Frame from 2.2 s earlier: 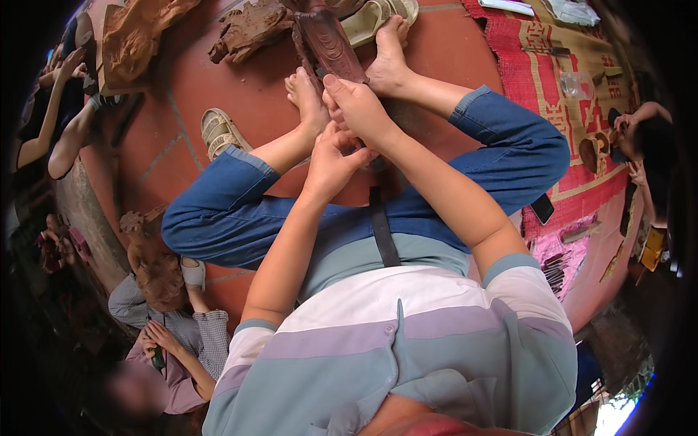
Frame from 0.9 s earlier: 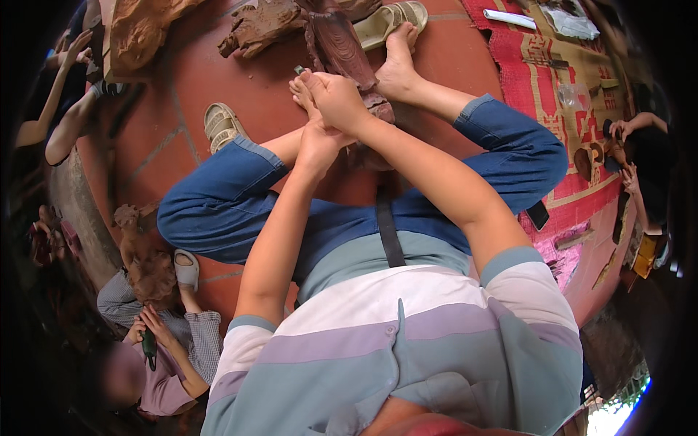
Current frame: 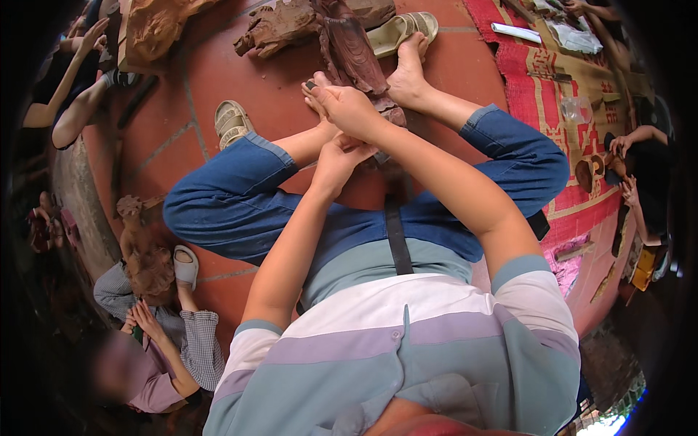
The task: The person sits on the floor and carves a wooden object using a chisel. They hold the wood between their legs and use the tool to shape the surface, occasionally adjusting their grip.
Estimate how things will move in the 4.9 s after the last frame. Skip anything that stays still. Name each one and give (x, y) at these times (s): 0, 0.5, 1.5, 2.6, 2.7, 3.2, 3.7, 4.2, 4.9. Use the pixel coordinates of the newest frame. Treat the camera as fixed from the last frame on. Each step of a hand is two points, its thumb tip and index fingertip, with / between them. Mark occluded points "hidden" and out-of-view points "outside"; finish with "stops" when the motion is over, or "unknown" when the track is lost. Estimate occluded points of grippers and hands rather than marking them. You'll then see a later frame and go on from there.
flat metal carving blade: (345, 120) (327, 146) (333, 138) (339, 114) (346, 118) (344, 117) (344, 122) (368, 117) (382, 108)
left hand: (371, 144)/(371, 135) (353, 149)/(349, 132) (368, 145)/(360, 123) (373, 138)/(371, 132) (374, 140)/(372, 133) (373, 141)/(372, 132) (370, 142)/(369, 135) (383, 139)/(376, 139) (388, 136)/(374, 137)
right hand: (313, 91)/(318, 106) (294, 135)/(301, 133) (300, 124)/(316, 125) (312, 78)/(321, 104) (312, 82)/(320, 107) (311, 84)/(323, 107) (305, 92)/(319, 111) (340, 62)/(343, 89) (370, 51)/(370, 75)

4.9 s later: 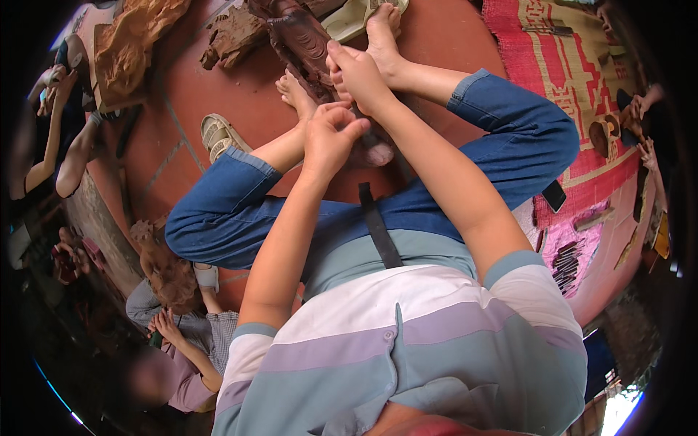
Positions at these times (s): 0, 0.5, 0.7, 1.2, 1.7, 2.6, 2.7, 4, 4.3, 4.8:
flat metal carving blade: (353, 98) (413, 93) (421, 99) (421, 62) (412, 77) (365, 114) (363, 112) (344, 108) (337, 108) (352, 86)
dark reddish wooden statue: (314, 59) (331, 72) (328, 75) (320, 72) (327, 80) (328, 69) stops
left hand: (367, 125)/(354, 129) (361, 164)/(350, 115) (354, 164)/(345, 121) (349, 156)/(345, 115) (349, 170)/(346, 125) (366, 142)/(356, 138) (365, 141)/(355, 137) (350, 143)/(342, 141) (345, 142)/(339, 142) (355, 132)/(345, 133)
right hand: (325, 42)/(331, 67) (425, 36)/(416, 49) (434, 51)/(413, 52) (433, 53)/(419, 47) (397, 73)/(386, 73) (363, 134)/(359, 126) (362, 133)/(358, 125) (346, 128)/(338, 120) (341, 130)/(336, 121) (350, 117)/(347, 112)

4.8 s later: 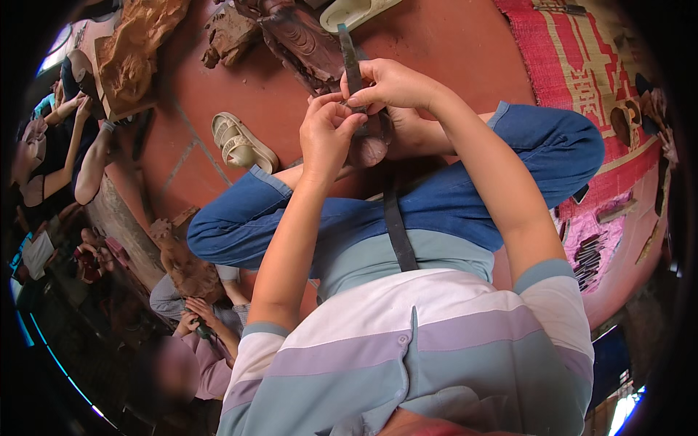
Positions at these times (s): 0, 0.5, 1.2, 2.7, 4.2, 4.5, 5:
flat metal carving blade: (353, 78) (373, 95) (383, 93) (372, 76) (331, 105) (317, 103) (334, 93)
left hand: (362, 125)/(351, 127) (369, 132)/(357, 127) (377, 128)/(364, 122) (370, 118)/(361, 114) (352, 131)/(349, 123) (345, 129)/(342, 116) (349, 121)/(343, 117)
right hand: (353, 111)/(351, 106) (366, 113)/(364, 106) (378, 113)/(374, 105) (366, 110)/(363, 102) (338, 125)/(330, 116) (334, 125)/(327, 117) (338, 116)/(336, 110)

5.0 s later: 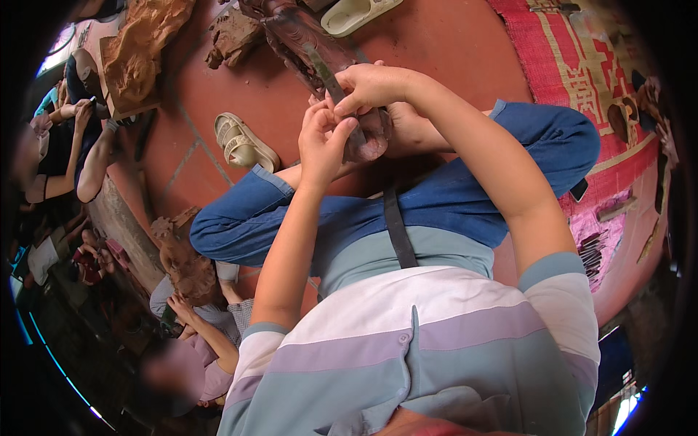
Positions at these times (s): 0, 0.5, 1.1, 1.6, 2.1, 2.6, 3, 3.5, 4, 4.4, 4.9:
flat metal carving blade: (335, 92) (341, 76) (354, 75) (366, 83) (393, 90) (427, 101) (417, 98) (420, 99) (398, 97) (397, 86) (409, 100)
left hand: (350, 119)/(344, 115) (356, 113)/(348, 110) (360, 111)/(348, 108) (369, 122)/(358, 116) (380, 117)/(371, 110) (461, 211)/(467, 158) (462, 169)/(443, 114) (450, 182)/(441, 122) (452, 178)/(438, 112) (445, 174)/(427, 107) (446, 185)/(437, 122)
right hand: (339, 114)/(337, 108) (344, 106)/(340, 100) (354, 103)/(349, 99) (364, 109)/(362, 106) (382, 101)/(381, 99) (400, 112)/(405, 103) (394, 117)/(398, 113) (387, 122)/(390, 115) (383, 122)/(381, 114) (380, 115)/(380, 109) (385, 123)/(386, 115)

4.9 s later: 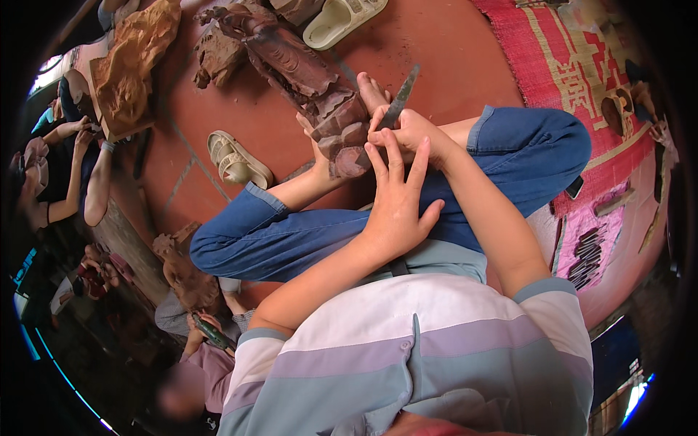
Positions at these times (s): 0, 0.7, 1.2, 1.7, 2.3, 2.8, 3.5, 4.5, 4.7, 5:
flat metal carving blade: (393, 113) (409, 123) (404, 126) (414, 131) (396, 112) (379, 102) (374, 102) (357, 98) (350, 91) (347, 90)
left hand: (434, 197)/(420, 136) (437, 207)/(430, 142) (433, 209)/(430, 146) (431, 217)/(434, 155) (428, 195)/(419, 132) (425, 182)/(399, 118) (430, 189)/(402, 125) (356, 142)/(348, 136) (355, 129)/(345, 127) (355, 132)/(343, 129)
right hand: (370, 138)/(371, 129) (384, 141)/(375, 114) (388, 139)/(385, 131) (388, 144)/(380, 126) (377, 132)/(378, 128) (367, 128)/(364, 119) (361, 134)/(364, 129) (353, 126)/(349, 118) (347, 121)/(344, 114) (345, 119)/(342, 115)

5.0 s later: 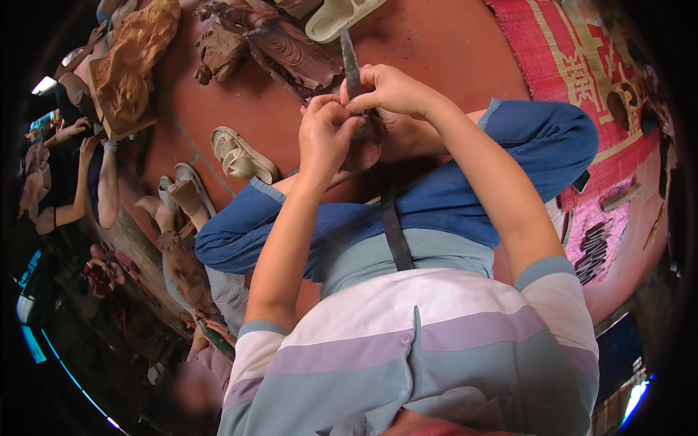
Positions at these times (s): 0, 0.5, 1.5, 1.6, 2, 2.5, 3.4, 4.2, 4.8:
flat metal carving blade: (353, 83) (342, 97) (304, 181) (303, 178) (305, 187) (304, 175) (306, 154) (296, 138) (308, 139)
left hand: (361, 124)/(350, 122) (353, 135)/(344, 131) (349, 175)/(340, 169) (347, 171)/(339, 166) (347, 175)/(338, 155) (315, 160)/(326, 137) (344, 151)/(333, 133) (340, 144)/(327, 126) (345, 147)/(333, 125)
right hand: (351, 112)/(349, 108) (342, 120)/(341, 116) (258, 211)/(275, 202) (259, 210)/(277, 201) (261, 218)/(279, 205) (253, 191)/(268, 180) (313, 157)/(307, 156) (310, 149)/(303, 148) (313, 146)/(306, 146)

